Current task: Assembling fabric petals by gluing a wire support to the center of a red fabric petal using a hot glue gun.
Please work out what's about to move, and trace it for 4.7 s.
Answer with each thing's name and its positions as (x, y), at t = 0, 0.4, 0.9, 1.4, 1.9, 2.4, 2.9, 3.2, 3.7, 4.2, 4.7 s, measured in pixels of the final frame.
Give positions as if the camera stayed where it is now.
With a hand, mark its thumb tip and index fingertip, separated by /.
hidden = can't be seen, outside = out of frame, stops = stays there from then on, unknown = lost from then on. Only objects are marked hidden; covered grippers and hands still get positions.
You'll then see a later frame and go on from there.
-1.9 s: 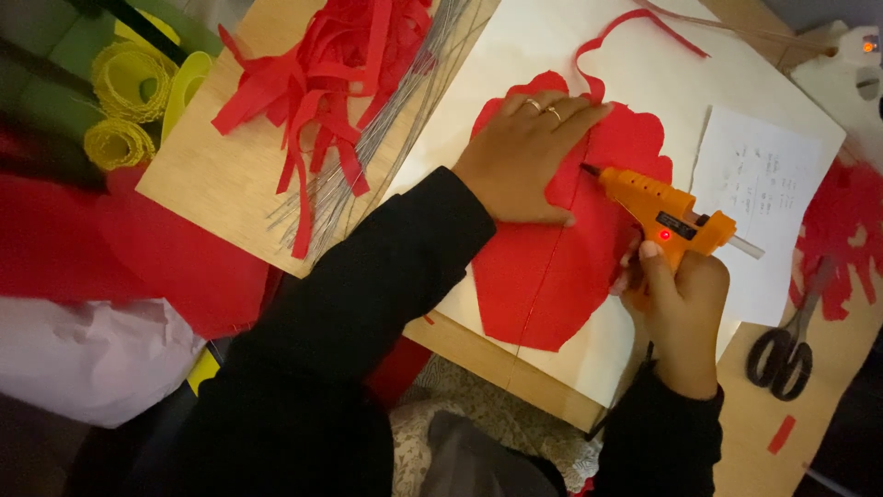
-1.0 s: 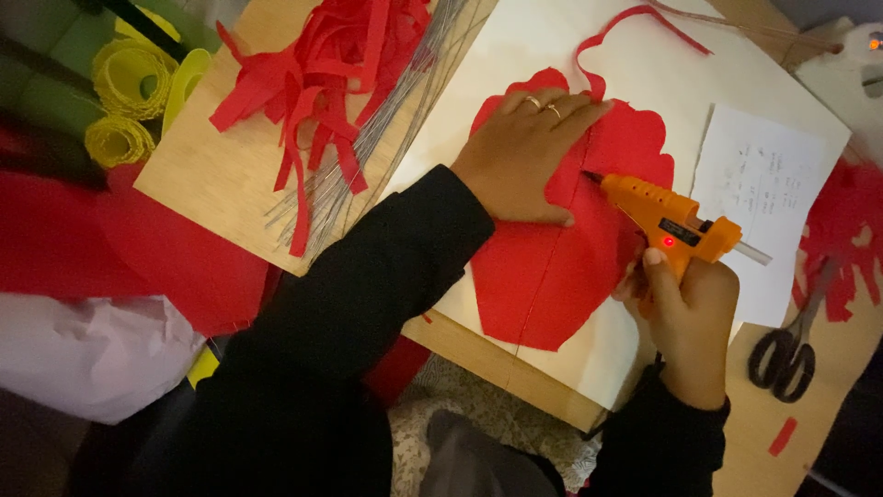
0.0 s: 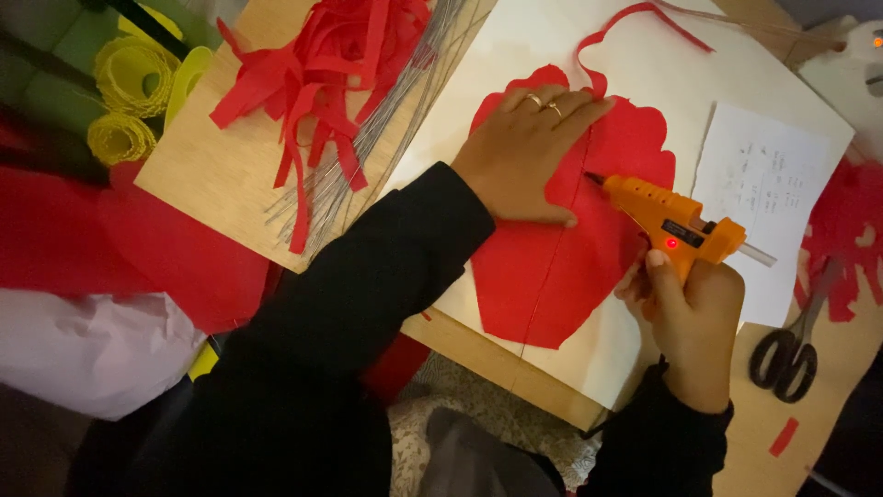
orange hot glue gun: (672, 228) (672, 229) (671, 230) (667, 233) (668, 235) (670, 235) (672, 239) (696, 237) (784, 231) (773, 245) (773, 245)
narrow red fabric strip: (613, 21) (613, 21) (613, 21) (613, 21) (613, 21) (613, 21) (613, 21) (613, 21) (613, 21) (615, 17) (628, 144)
left hand: (577, 226)/(609, 101) (575, 227)/(608, 102) (574, 226)/(608, 103) (574, 229)/(608, 102) (576, 226)/(609, 101) (575, 227)/(609, 101) (575, 227)/(606, 102) (575, 227)/(608, 100) (577, 229)/(617, 94) (572, 230)/(611, 69) (571, 239)/(611, 73)
right hand: (660, 248)/(640, 295) (660, 249)/(633, 292) (659, 249)/(633, 289) (655, 251)/(627, 295) (653, 250)/(627, 303) (658, 254)/(629, 290) (660, 251)/(631, 302) (679, 256)/(658, 262) (777, 240)/(776, 294) (591, 110)/(600, 113) (614, 161)/(618, 148)

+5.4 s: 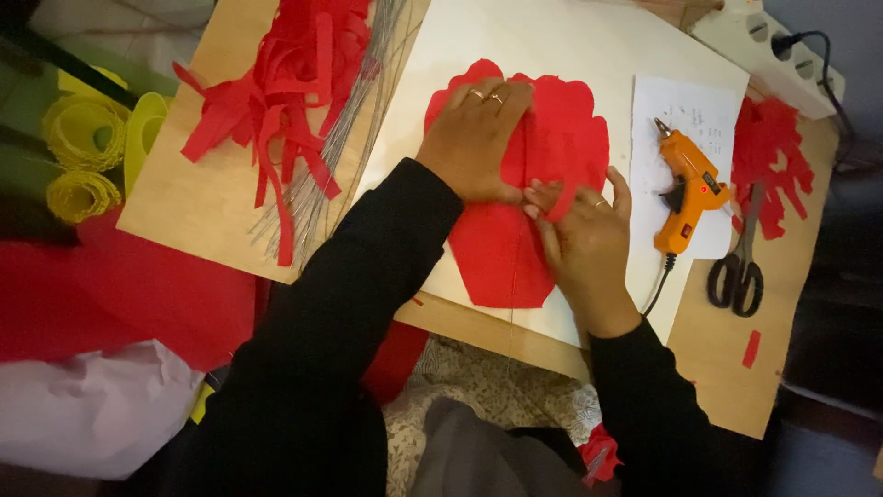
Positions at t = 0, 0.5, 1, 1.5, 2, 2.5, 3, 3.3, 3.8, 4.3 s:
narrow red fabric strip: (541, 188) (533, 211) stops
left hand: (530, 197)/(530, 96) (528, 215)/(528, 106) (527, 212)/(529, 102) (524, 211)/(529, 101) (527, 213)/(539, 78) (528, 212)/(538, 67) (528, 207)/(529, 85) (533, 187)/(527, 103) (522, 215)/(534, 136) (521, 214)/(531, 162)
right hand: (538, 205)/(529, 190) (551, 240)/(536, 223) (556, 160)/(539, 124) (535, 153)/(538, 145) (549, 120)/(531, 99) (539, 126)/(525, 108) (531, 160)/(524, 156) (525, 188)/(522, 190) (540, 223)/(521, 186) (548, 265)/(521, 248)

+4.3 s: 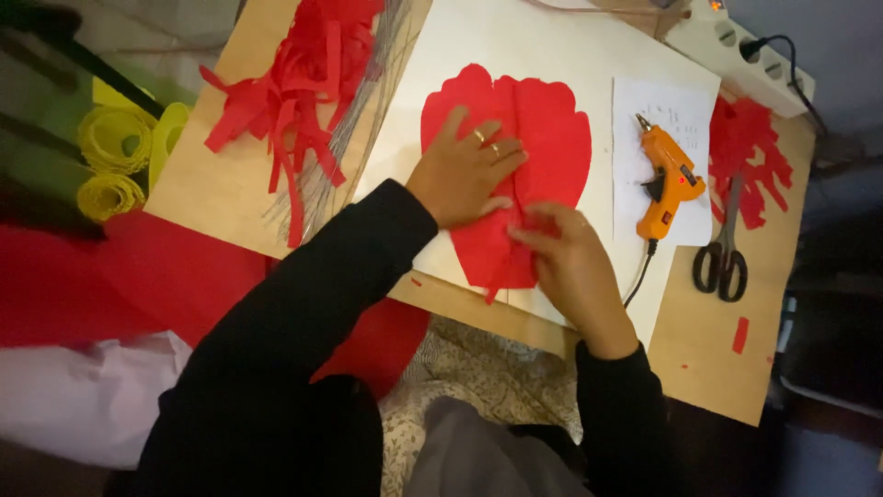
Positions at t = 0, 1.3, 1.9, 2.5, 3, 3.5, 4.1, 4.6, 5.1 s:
orange hot glue gun: (673, 173) (672, 171) (705, 179) (597, 183) (589, 188) (585, 188) (593, 197) stops
narrow red fabric strip: (517, 197) (518, 95) (518, 95) (518, 95) (518, 95) (518, 95) (518, 95) hidden hidden
left hand: (511, 203)/(519, 155) (511, 215)/(525, 149) (516, 218)/(525, 141) (515, 225)/(522, 137) stops
right hand: (537, 248)/(512, 232) (662, 203)/(660, 224) (680, 226)/(680, 209) (588, 204)/(567, 206) (575, 203)/(559, 211) (569, 203)/(556, 209) (578, 213)/(567, 216) stops

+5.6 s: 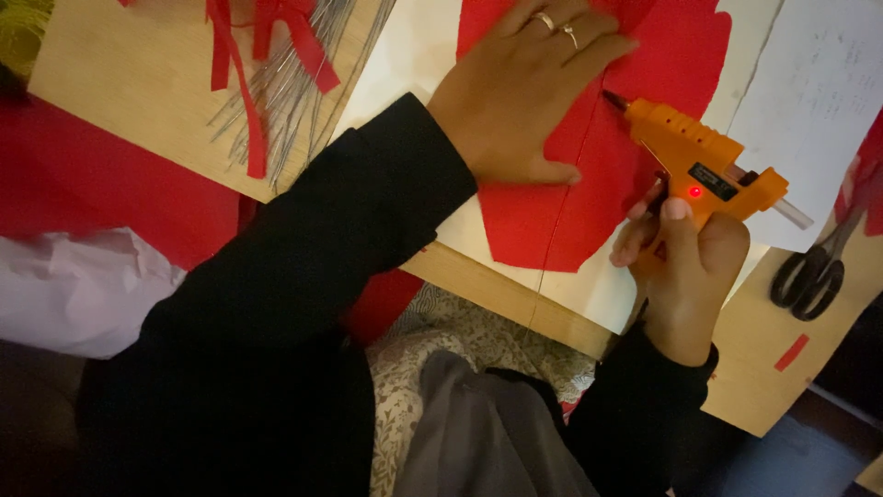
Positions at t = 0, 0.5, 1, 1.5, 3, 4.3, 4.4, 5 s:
orange hot glue gun: (701, 173) (700, 174) (697, 178) (694, 179) (692, 192) (690, 196) (697, 205) (686, 203)
right hand: (674, 196)/(649, 196) (672, 200)/(653, 195) (670, 199)/(643, 203) (667, 202)/(646, 209) (664, 216)/(639, 217) (662, 221)/(638, 220) (666, 229)/(641, 227) (655, 223)/(630, 229)

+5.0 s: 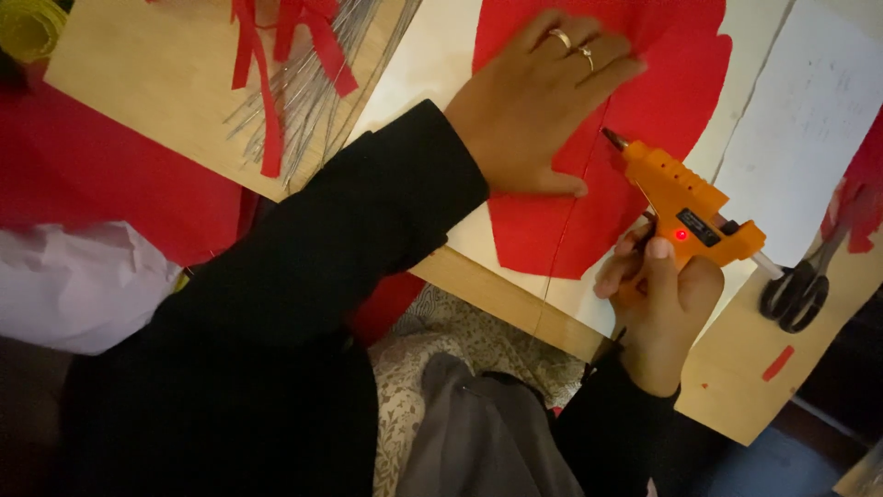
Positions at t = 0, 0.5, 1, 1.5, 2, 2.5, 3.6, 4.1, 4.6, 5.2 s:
orange hot glue gun: (687, 217) (683, 219) (679, 236) (677, 234) (676, 235) (676, 236) (666, 246) (669, 250) stops
left hand: (581, 191)/(640, 59) (580, 193)/(641, 61) (582, 193)/(640, 59) (582, 197)/(640, 59) (579, 196)/(639, 60) (580, 197)/(640, 59) (581, 201)/(642, 57) (582, 202)/(643, 56) (580, 209)/(641, 56) (581, 211)/(641, 56)
right hand: (657, 235)/(632, 240) (655, 237)/(633, 232) (648, 255)/(624, 256) (649, 251)/(622, 263) (646, 250)/(626, 254) (647, 250)/(631, 243) (641, 259)/(617, 268) (638, 266)/(624, 271) (641, 271)/(624, 277) (640, 270)/(621, 279)

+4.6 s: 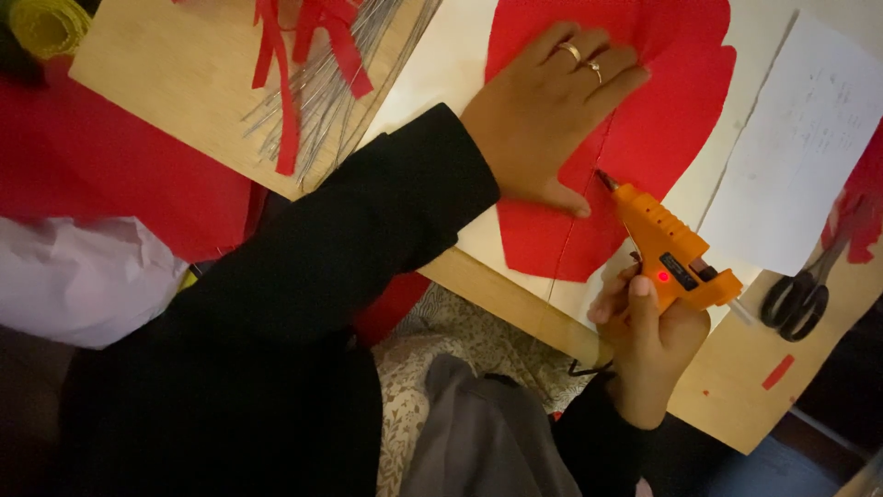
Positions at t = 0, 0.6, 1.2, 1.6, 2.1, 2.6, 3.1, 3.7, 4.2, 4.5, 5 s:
orange hot glue gun: (671, 260) (670, 260) (671, 262) (668, 264) (668, 265) (664, 266) (662, 266) (666, 275) (664, 280) (662, 281) (691, 283)
left hand: (583, 215)/(646, 67) (584, 217)/(646, 67) (587, 214)/(639, 77) (588, 217)/(641, 75) (586, 227)/(639, 71) (588, 228)/(640, 71) (587, 227)/(640, 71) (585, 235)/(639, 71) stops
right hand: (643, 276)/(626, 282) (642, 274)/(623, 284) (645, 278)/(626, 287) (641, 277)/(624, 288) (641, 282)/(619, 298) (639, 279)/(618, 295) (637, 280)/(615, 298) (641, 292)/(620, 298) (641, 294)/(618, 310) (639, 295)/(623, 307) (674, 300)/(631, 293)

